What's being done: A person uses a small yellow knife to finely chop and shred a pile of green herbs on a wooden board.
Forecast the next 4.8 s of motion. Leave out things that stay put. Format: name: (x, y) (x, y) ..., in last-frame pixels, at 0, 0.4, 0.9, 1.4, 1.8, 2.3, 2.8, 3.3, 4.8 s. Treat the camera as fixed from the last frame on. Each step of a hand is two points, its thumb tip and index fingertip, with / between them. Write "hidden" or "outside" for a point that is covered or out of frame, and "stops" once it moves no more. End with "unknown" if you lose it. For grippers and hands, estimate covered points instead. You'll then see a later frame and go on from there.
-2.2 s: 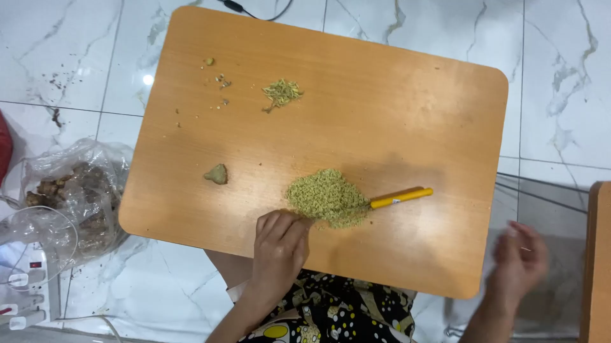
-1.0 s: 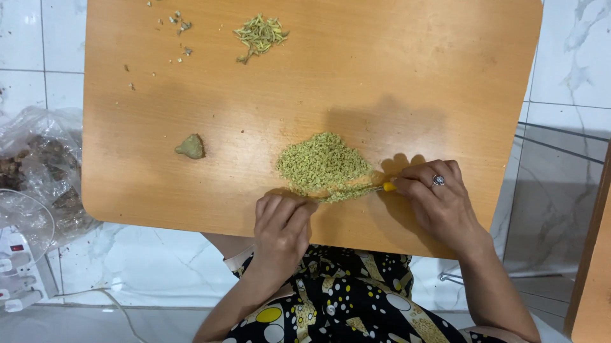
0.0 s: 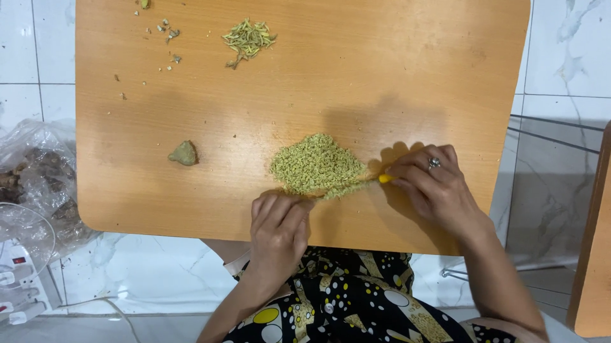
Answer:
small yellow-handled knife: (382, 179) (380, 168) (376, 165) (384, 160) (385, 161) (374, 158) (383, 176) (340, 202) (333, 216)
left hand: (306, 209)/(313, 199) (307, 213)/(311, 199) (305, 201)/(316, 202) (320, 211)/(329, 204) (320, 209)/(328, 203) (308, 209)/(319, 195) (291, 194)/(311, 191) (283, 166)/(284, 152) (273, 177)/(282, 155)
right hand: (392, 182)/(389, 175) (400, 170)/(392, 163) (396, 155)/(387, 163) (400, 160)/(392, 154) (401, 161)/(394, 155) (389, 154)/(380, 151) (407, 171)/(400, 177) (356, 217)/(342, 201) (348, 231)/(341, 218)

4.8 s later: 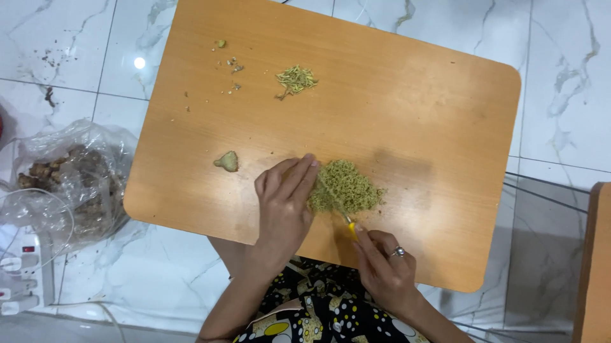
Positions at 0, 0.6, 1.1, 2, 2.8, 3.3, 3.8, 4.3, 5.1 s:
left hand: (304, 183)/(317, 164) (316, 188)/(331, 161) (311, 190)/(326, 162) (325, 187)/(338, 157) (308, 189)/(324, 156) (299, 189)/(315, 157) (299, 197)/(313, 153) stops

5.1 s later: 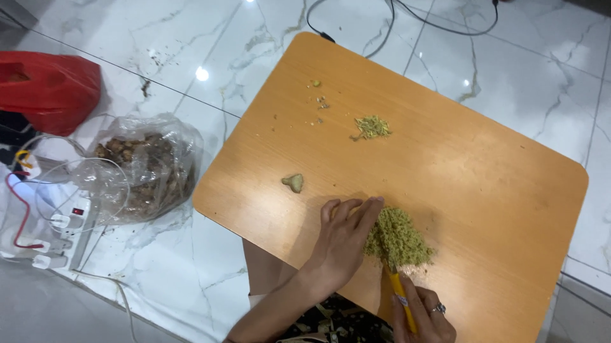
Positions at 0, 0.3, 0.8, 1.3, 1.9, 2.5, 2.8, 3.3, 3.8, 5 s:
small yellow-handled knife: (393, 273) (399, 274) (392, 272) (391, 274) (387, 279) (381, 280) (410, 278) (409, 276) (409, 275) (401, 276)
left hand: (352, 236)/(378, 201) (359, 228)/(385, 202) (347, 228)/(370, 204) (354, 228)/(367, 204) (338, 241)/(358, 213) (334, 242)/(348, 217) (368, 229)/(382, 207) (358, 232)/(388, 207) (358, 232)/(388, 208) (355, 234)/(373, 210)
right hand: (397, 302)/(403, 279) (402, 305)/(408, 275) (398, 304)/(398, 277) (397, 303)/(397, 280) (399, 308)/(395, 285) (396, 309)/(387, 283) (418, 307)/(417, 282) (419, 314)/(417, 281) (418, 307)/(416, 280) (409, 307)/(406, 281)

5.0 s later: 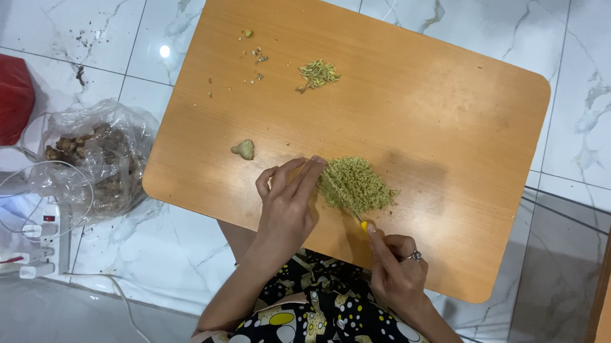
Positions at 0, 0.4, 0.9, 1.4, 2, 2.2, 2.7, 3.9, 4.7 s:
small yellow-handled knife: (363, 223) (361, 222) (350, 226) (357, 223) stops
left hand: (309, 190)/(321, 161) (308, 192)/(319, 163) (297, 197)/(309, 173) (312, 192)/(319, 167) (315, 186)/(323, 164) (310, 186)/(323, 165) (309, 186)/(321, 172) (307, 193)/(319, 172) (302, 194)/(319, 170)
right hand: (379, 249)/(371, 227) (380, 250)/(368, 227) (372, 253)/(357, 229) (377, 250)/(365, 227) (378, 247)/(368, 222) (376, 243)/(370, 226) (378, 251)/(368, 226) (372, 245)/(373, 229) (371, 242)/(373, 226)

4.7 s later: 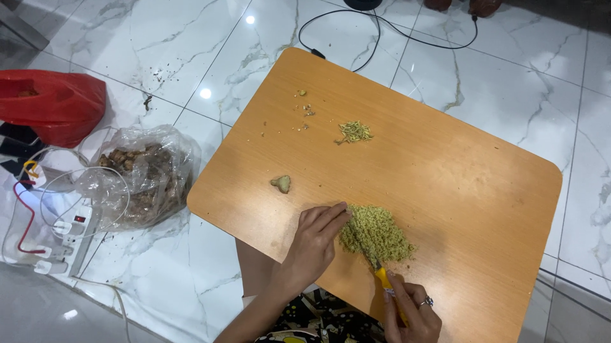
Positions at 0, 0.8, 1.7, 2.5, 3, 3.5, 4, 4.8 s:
small yellow-handled knife: (379, 271) (379, 269) (380, 268) (394, 270) (399, 269) (406, 270) (401, 272) (395, 272)
left hand: (329, 232)/(349, 212) (333, 229)/(348, 215) (331, 229)/(348, 216) (345, 233)/(363, 214) (353, 234)/(372, 213) (366, 228)/(384, 209) (358, 227)/(380, 208) (351, 227)/(373, 211)
right hand: (387, 296)/(390, 279) (392, 295)/(394, 274) (392, 294)/(394, 275) (402, 294)/(403, 276) (406, 294)/(406, 274) (412, 305)/(406, 275) (410, 305)/(406, 278) (399, 298)/(402, 279)

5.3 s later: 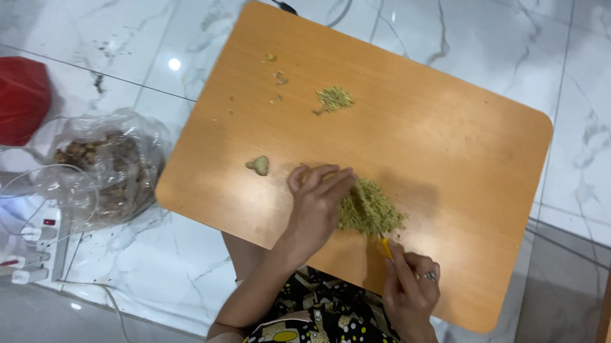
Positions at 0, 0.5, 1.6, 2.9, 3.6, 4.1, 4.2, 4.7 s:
small yellow-handled knife: (384, 241) (384, 235) (376, 234) (373, 237) (373, 239) (372, 241) (374, 241) (363, 241)
left hand: (330, 191)/(356, 180) (329, 196)/(354, 175) (332, 199)/(343, 176) (324, 204)/(339, 181) (325, 207)/(337, 183) (328, 207)/(338, 183) (328, 212)/(338, 182) (321, 212)/(325, 189)
right hand: (392, 263)/(393, 244) (391, 258)/(390, 237) (384, 255)/(381, 237) (381, 259)/(376, 237) (381, 259)/(378, 243) (382, 263)/(377, 243) (386, 265)/(380, 244) (376, 263)/(366, 242)

